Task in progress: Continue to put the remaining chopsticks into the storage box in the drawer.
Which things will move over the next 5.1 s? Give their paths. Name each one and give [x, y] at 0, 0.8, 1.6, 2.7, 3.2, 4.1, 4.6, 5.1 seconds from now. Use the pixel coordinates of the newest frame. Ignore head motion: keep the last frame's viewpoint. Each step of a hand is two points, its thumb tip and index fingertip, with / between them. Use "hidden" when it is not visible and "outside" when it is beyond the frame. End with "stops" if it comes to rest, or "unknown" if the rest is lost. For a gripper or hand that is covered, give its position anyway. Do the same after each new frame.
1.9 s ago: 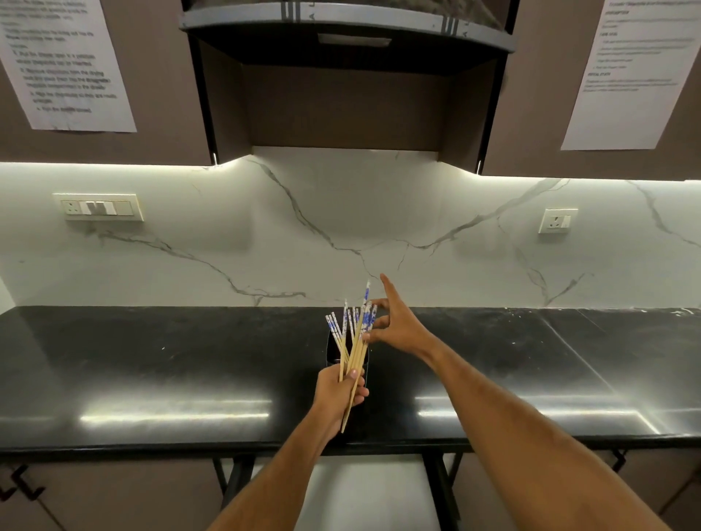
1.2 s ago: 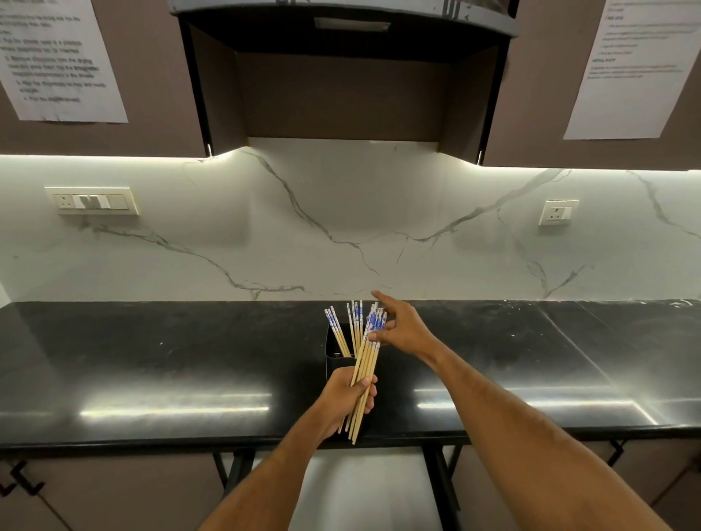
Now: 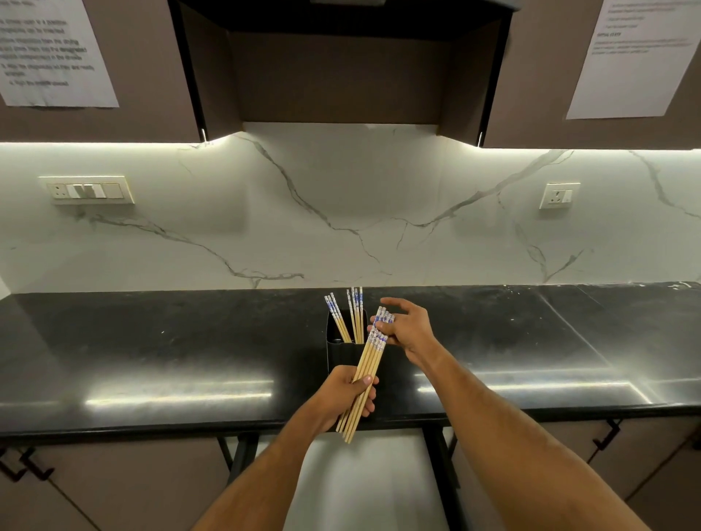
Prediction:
bunch of wooden chopsticks with blue-white tops: [365, 374] [365, 392] [360, 520] outside outside hidden hidden hidden
left hand: [368, 377]/[376, 384] [366, 402]/[369, 404] [338, 526]/outside outside outside outside outside outside
right hand: [380, 328]/[382, 306] [385, 345]/[389, 335] [370, 521]/[359, 491] outside outside outside outside outside

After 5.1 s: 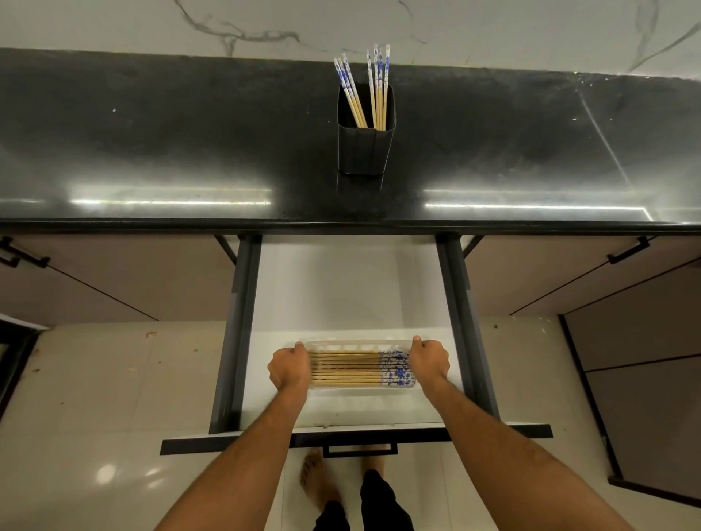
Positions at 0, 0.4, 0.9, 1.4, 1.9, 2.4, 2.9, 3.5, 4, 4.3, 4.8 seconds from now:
bunch of wooden chopsticks with blue-white tops: [353, 101] [353, 101] [353, 101] [353, 101] [353, 101] [354, 87] [352, 95] [362, 92] [372, 29] [374, 45] [382, 73]
left hand: [297, 343]/[304, 359] [296, 345]/[304, 359] [319, 251]/[314, 246] [341, 97]/[343, 113] [342, 75]/[345, 87] [347, 82]/[353, 80] [343, 85]/[350, 78] [338, 68]/[335, 61] [372, 40]/[380, 47] [370, 61]/[380, 62] [376, 91]/[388, 89]
right hand: [418, 337]/[413, 355] [414, 336]/[412, 355] [403, 254]/[413, 249] [383, 101]/[384, 100] [364, 81]/[366, 80] [356, 82]/[356, 91] [349, 98]/[351, 104] [352, 74]/[355, 67] outside outside [381, 0]/outside

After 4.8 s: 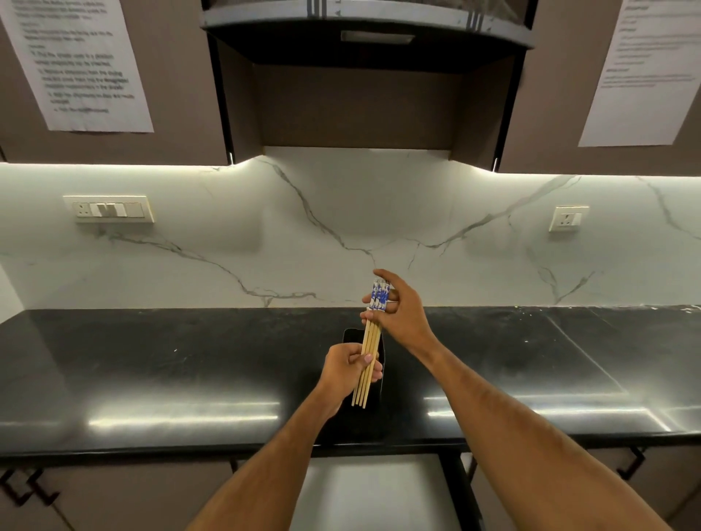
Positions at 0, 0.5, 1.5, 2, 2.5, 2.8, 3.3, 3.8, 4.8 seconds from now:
bunch of wooden chopsticks with blue-white tops: [370, 343] [375, 361] [370, 417] [375, 491] outside outside outside outside hidden
left hand: [367, 356]/[374, 353] [374, 380]/[381, 375] [349, 440]/[349, 436] [350, 504]/[356, 501] outside outside outside outside outside
right hand: [366, 315]/[376, 274] [368, 334]/[378, 292] [385, 409]/[388, 368] [394, 502]/[391, 499] outside outside outside outside outside

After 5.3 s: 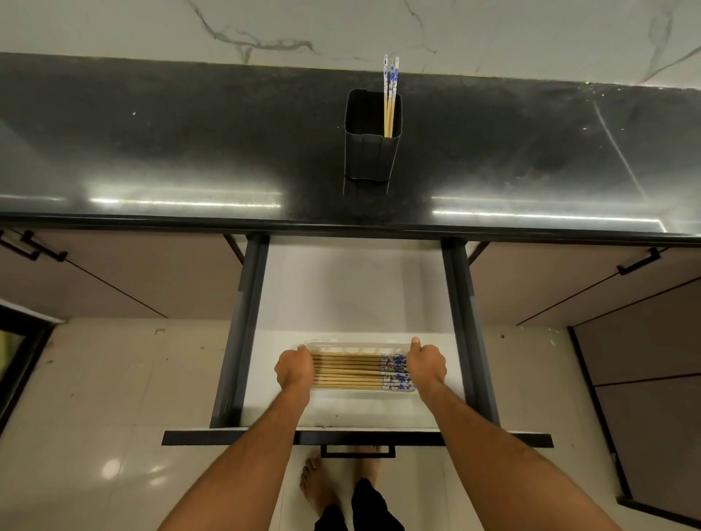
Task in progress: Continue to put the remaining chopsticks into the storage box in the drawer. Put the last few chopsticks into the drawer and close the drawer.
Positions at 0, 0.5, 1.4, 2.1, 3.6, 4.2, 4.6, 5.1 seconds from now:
small bunch of wooden chopsticks with blue-white tops: [390, 103] [390, 103] [390, 103] [390, 103] [394, 36] [392, 46] [392, 67] [388, 118]
left hand: [299, 350]/[309, 361] [298, 349]/[309, 362] [317, 219]/[316, 225] [375, 69]/[372, 67] [392, 37]/[398, 31] [399, 32]/[411, 42] [399, 57]/[410, 64] [385, 130]/[382, 131]
right hand: [416, 338]/[413, 359] [414, 339]/[413, 359] [400, 239]/[411, 241] [399, 78]/[406, 79] outside outside outside [446, 53]/outside

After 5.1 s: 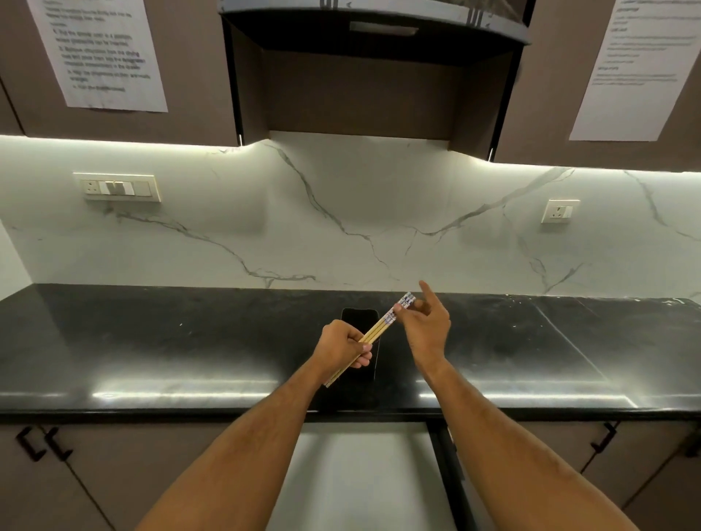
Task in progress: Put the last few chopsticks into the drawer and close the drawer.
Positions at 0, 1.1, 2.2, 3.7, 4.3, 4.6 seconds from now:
small bunch of wooden chopsticks with blue-white tops: [369, 338] outside outside hidden hidden hidden
left hand: [368, 346]/[366, 346] outside outside outside outside/[304, 527] outside
right hand: [397, 308]/[420, 283] [394, 529]/[386, 526] outside outside outside/[399, 519] outside/[402, 515]

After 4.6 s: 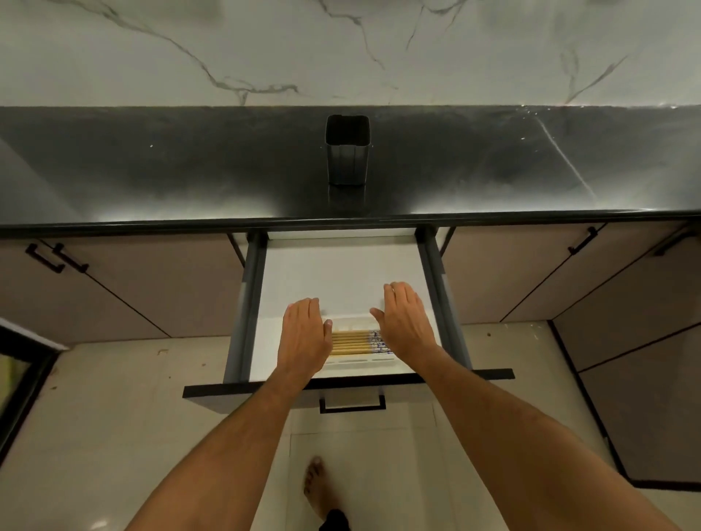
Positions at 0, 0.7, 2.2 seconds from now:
white-lined drawer with brown front and black handle: [345, 323] [345, 323] [344, 256]
left hand: [329, 320]/[319, 304] [351, 427]/[340, 396] [340, 312]/[346, 295]
right hand: [373, 308]/[387, 290] [374, 418]/[386, 387] [354, 295]/[351, 297]

